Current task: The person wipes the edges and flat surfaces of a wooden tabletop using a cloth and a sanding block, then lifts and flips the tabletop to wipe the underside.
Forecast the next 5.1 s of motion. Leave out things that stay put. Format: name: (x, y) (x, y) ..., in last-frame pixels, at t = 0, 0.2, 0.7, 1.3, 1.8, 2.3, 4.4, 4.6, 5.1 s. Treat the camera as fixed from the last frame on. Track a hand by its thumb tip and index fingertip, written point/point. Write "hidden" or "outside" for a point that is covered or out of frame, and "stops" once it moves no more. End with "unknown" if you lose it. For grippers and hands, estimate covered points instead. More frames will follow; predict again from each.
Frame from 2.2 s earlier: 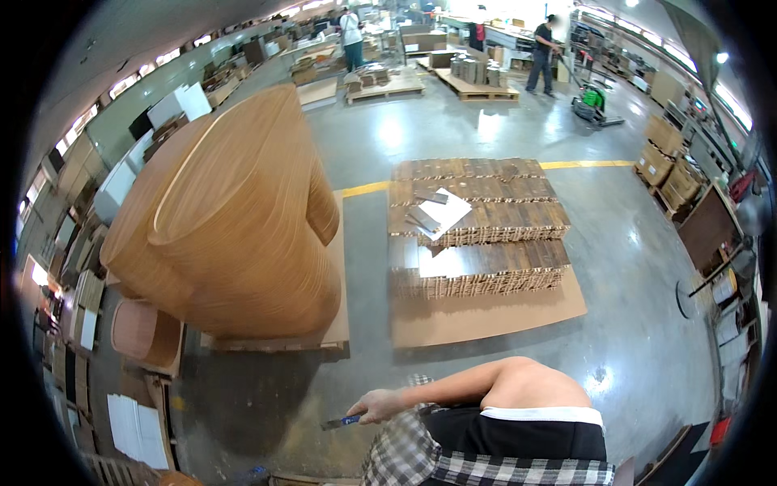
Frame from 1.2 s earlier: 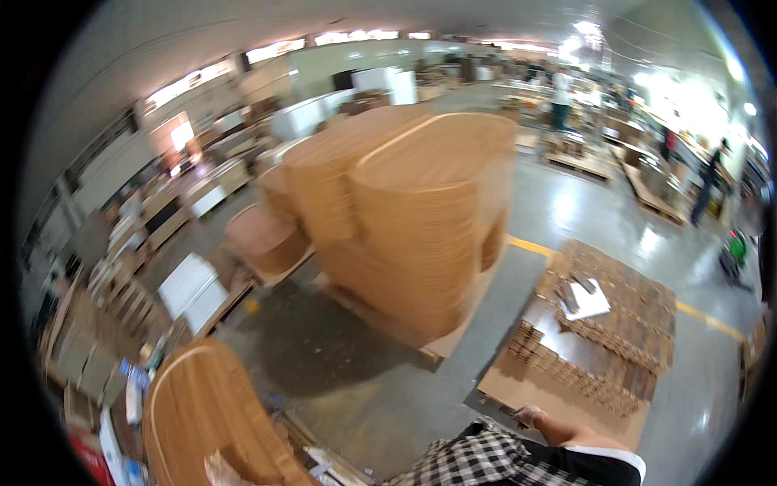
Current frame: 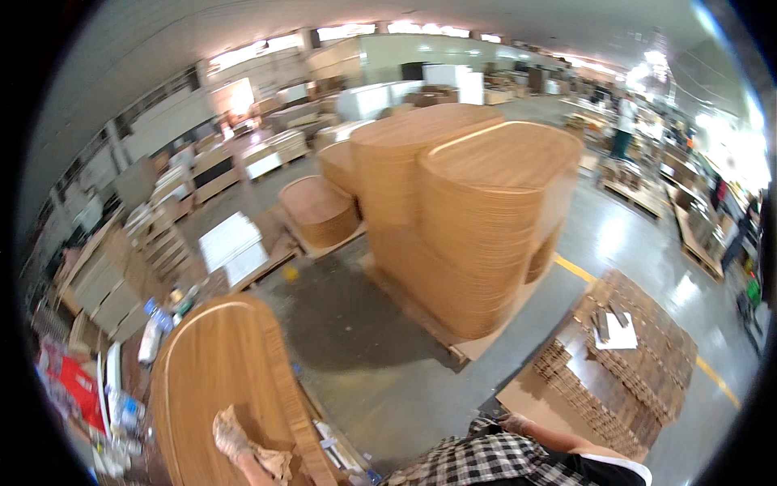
tan cloth rag: (265, 454) (261, 458) (268, 452) hidden hidden hidden (251, 351) stops
blue-handled scraper knife: hidden hidden hidden (478, 406) (443, 380) hidden (227, 272) (192, 308) (172, 338)
left hand: (230, 413)/(225, 412) (225, 420)/(214, 418) (229, 414)/(222, 412) (218, 426)/(210, 431) (210, 410)/(200, 414) (215, 369)/(205, 376) (217, 375)/(214, 387) (234, 373)/(230, 380) (236, 376)/(235, 384)
right hand: (493, 427)/(492, 421) (490, 427)/(491, 423) (493, 421)/(494, 417) (481, 421)/(482, 419) (448, 382)/(450, 384) (419, 349)/(419, 348) (229, 275)/(226, 280) (200, 308)/(192, 313) (183, 335)/(174, 339)

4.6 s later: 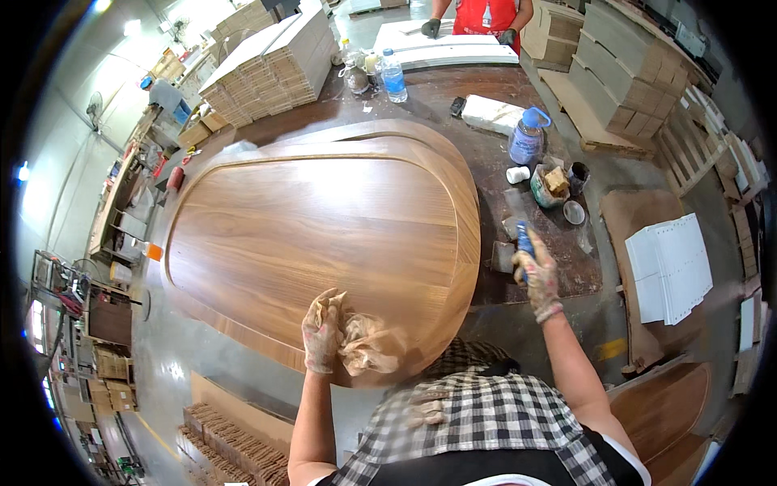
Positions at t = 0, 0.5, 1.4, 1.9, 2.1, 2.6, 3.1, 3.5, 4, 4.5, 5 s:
oval wooden tabletop: (318, 249) (318, 249) (344, 266) (339, 267) (334, 263) (323, 258) (319, 247) (309, 248) (317, 234) (314, 245) (309, 250)
tan cloth rag: (367, 341) (361, 342) (396, 400) (419, 396) (409, 397) (386, 399) (357, 385) (356, 381) (353, 370) (349, 382) (353, 389)
blue-handled scraper knife: (523, 234) (489, 180) (476, 177) stops
left hand: (333, 300)/(335, 287) (315, 306)/(319, 295) (341, 384)/(349, 382) (394, 373)/(388, 366) (358, 381)/(367, 374) (338, 375)/(348, 377) (316, 357)/(326, 356) (311, 355)/(324, 358) (302, 340)/(314, 331) (288, 351)/(299, 346) (286, 358)/(294, 355)
right hand: (522, 252)/(525, 229) (494, 202)/(497, 180) (467, 207)/(469, 182) (478, 200)/(471, 183) (482, 203)/(474, 184) (485, 200)/(477, 184) (475, 180)/(468, 168) (456, 169)/(451, 159) (453, 173)/(459, 155) (532, 192)/(542, 173) (542, 187)/(547, 167)

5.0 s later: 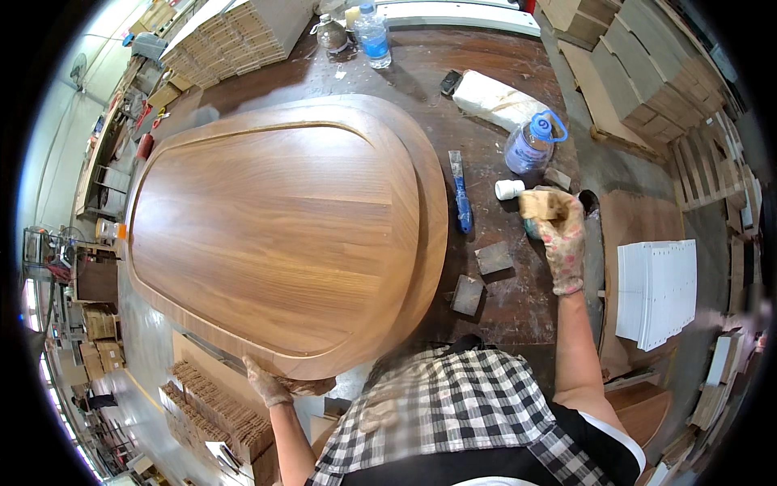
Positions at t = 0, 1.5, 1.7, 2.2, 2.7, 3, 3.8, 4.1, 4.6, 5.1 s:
oval wooden tabletop: (270, 231) (288, 236) (290, 231) (301, 219) (292, 225) (287, 220) stops
tan cloth rag: (306, 385) (306, 384) (299, 383) (290, 376) (265, 372) (252, 364) (229, 358) (243, 359) (238, 361) (234, 362)
beige sanding block: (540, 204) (427, 261) (423, 282) (385, 358) (346, 376) (295, 372) (265, 363) (282, 372) (276, 367) (214, 342)
left hand: (242, 356)/(252, 347) (252, 357)/(260, 349) (249, 350)/(267, 339) (271, 345)/(287, 348) (230, 332)/(244, 340) (228, 331)/(245, 338) (227, 357)/(238, 355) stops
right hand: (535, 218)/(549, 193) (423, 273)/(425, 249) (419, 291)/(422, 269) (377, 361)/(385, 352) (340, 374)/(348, 367) (292, 369)/(295, 365) (261, 359)/(264, 357) (276, 366)/(282, 370) (269, 361)/(275, 363) (217, 345)/(216, 337)

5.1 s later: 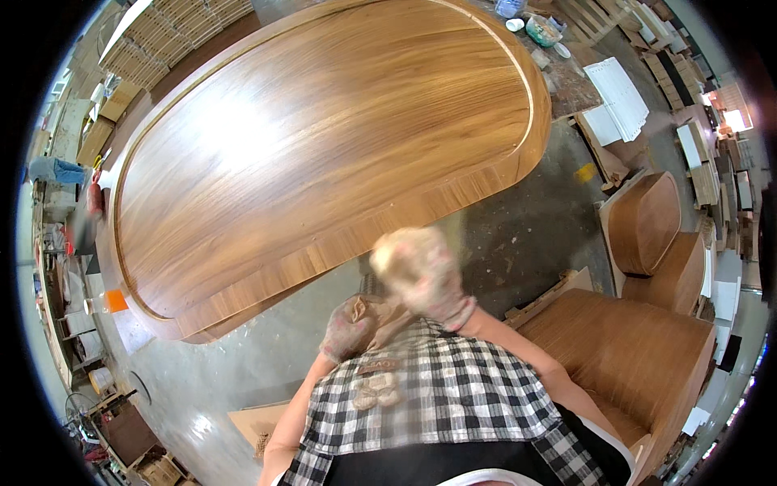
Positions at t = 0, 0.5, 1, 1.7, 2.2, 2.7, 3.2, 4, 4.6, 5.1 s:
tan cloth rag: (382, 320) (387, 316) (392, 307) (383, 250) (448, 201) (529, 158) (513, 171) (232, 334) (195, 326) (236, 346)
beige sanding block: (390, 255) (493, 212) (457, 217) (491, 199) (551, 218) (550, 244) (554, 235) (396, 202) (378, 211) (466, 239)
left hand: (373, 312)/(378, 305) (371, 315)/(379, 302) (372, 314)/(385, 293) (353, 270)/(345, 231) (431, 209)/(444, 181) (538, 179)/(525, 141) (516, 188)/(512, 151) (230, 338)/(209, 315) (203, 336)/(189, 307) (233, 352)/(229, 335)
right hand: (383, 272)/(387, 244) (480, 214)/(491, 198) (458, 218)/(467, 202) (485, 200)/(497, 182) (541, 217)/(561, 204) (543, 244)/(558, 232) (552, 233)/(563, 220) (394, 205)/(404, 173) (377, 212)/(389, 182) (457, 236)/(480, 223)

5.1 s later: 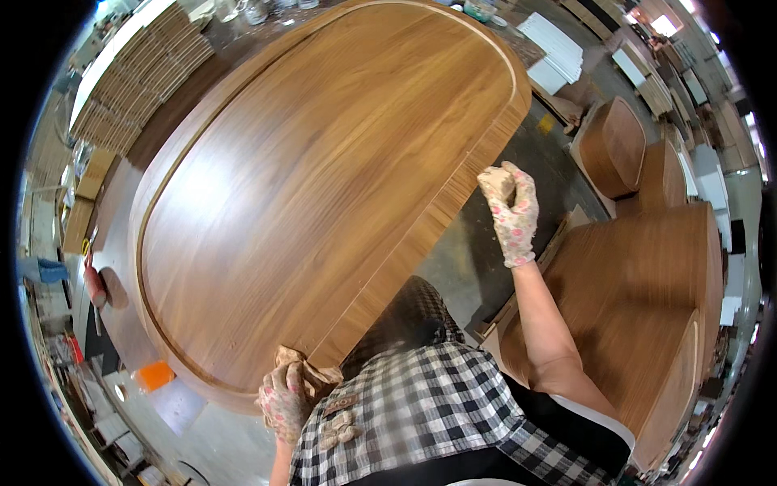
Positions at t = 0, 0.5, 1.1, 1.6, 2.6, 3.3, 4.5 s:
tan cloth rag: (303, 374) (324, 352) (317, 355) (319, 355) (303, 371) (299, 375) (248, 390)
beige sanding block: (495, 185) (481, 199) (505, 159) (466, 212) (467, 233) (467, 230) (385, 332)
left hand: (302, 382)/(294, 364) (337, 368)/(316, 336) (329, 366)/(312, 341) (342, 370)/(315, 341) (310, 384)/(302, 364) (304, 382)/(297, 367) (253, 401)/(244, 383)
right hand: (487, 185)/(502, 168) (473, 203)/(483, 184) (499, 159)/(506, 147) (455, 220)/(463, 202) (458, 225)/(470, 218) (457, 227)/(472, 217) (378, 333)/(390, 320)

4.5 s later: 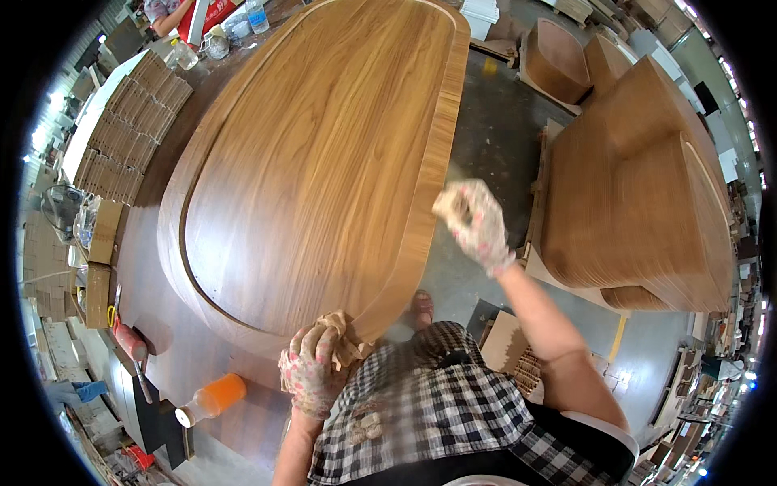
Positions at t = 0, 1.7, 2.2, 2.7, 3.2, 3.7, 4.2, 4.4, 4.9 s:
tan cloth rag: (338, 343) (340, 343) (334, 350) (336, 352) (334, 352) (351, 352) (360, 383) (361, 386) (348, 388)
beige sanding block: (450, 205) (457, 188) (457, 139) (469, 100) (454, 175) (441, 273) (397, 345) (433, 293) (340, 358)
left hand: (347, 360)/(333, 330) (348, 361)/(335, 335) (341, 358)/(328, 342) (356, 360)/(330, 342) (352, 360)/(332, 342) (353, 368)/(346, 351) (355, 395)/(356, 373) (358, 388)/(351, 376) (332, 377)/(339, 370)
right hand: (445, 211)/(450, 191) (451, 196)/(451, 178) (457, 141)/(456, 124) (466, 105)/(469, 91) (450, 188)/(452, 164) (433, 289)/(437, 270) (400, 338)/(404, 319) (413, 310)/(418, 297) (337, 368)/(330, 349)

